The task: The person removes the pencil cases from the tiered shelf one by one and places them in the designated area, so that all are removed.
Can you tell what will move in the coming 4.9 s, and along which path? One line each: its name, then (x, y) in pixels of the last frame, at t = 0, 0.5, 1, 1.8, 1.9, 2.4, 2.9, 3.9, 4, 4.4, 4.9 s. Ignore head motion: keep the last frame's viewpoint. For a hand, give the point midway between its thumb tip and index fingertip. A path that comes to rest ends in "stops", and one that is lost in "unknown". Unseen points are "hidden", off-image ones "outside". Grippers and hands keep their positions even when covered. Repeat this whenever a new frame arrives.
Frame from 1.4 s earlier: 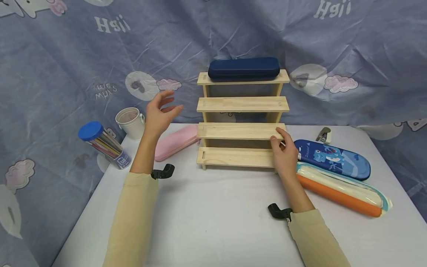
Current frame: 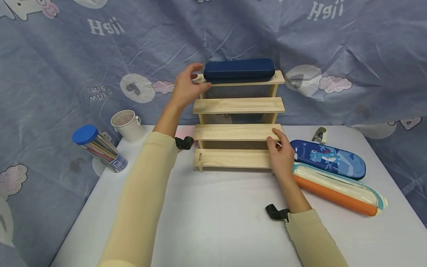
plain navy blue pencil case: (240, 70) (239, 70) (236, 71) (235, 76) (234, 76) (233, 82) (230, 88) (224, 106) (222, 107) (219, 115) (212, 120)
left hand: (212, 74) (218, 75) (219, 79) (216, 85) (215, 86) (212, 92) (208, 98) (201, 117) (200, 119) (196, 126) (191, 133)

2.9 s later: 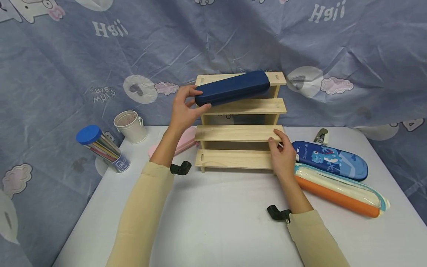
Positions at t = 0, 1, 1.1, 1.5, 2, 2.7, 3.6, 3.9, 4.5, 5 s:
plain navy blue pencil case: (232, 89) (226, 107) (224, 108) (221, 115) (214, 121) (206, 126) (189, 135) (186, 138) (175, 143) (165, 148)
left hand: (210, 99) (203, 118) (202, 120) (199, 126) (193, 133) (184, 138) (170, 150) (166, 153) (155, 160) (145, 166)

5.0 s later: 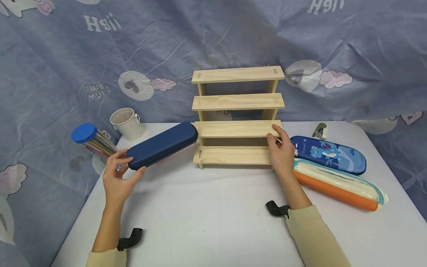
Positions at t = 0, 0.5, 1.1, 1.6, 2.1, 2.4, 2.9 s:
plain navy blue pencil case: (162, 146) (156, 153) (161, 159) (162, 162) (162, 165) stops
left hand: (142, 164) (137, 171) (143, 176) (145, 179) stops

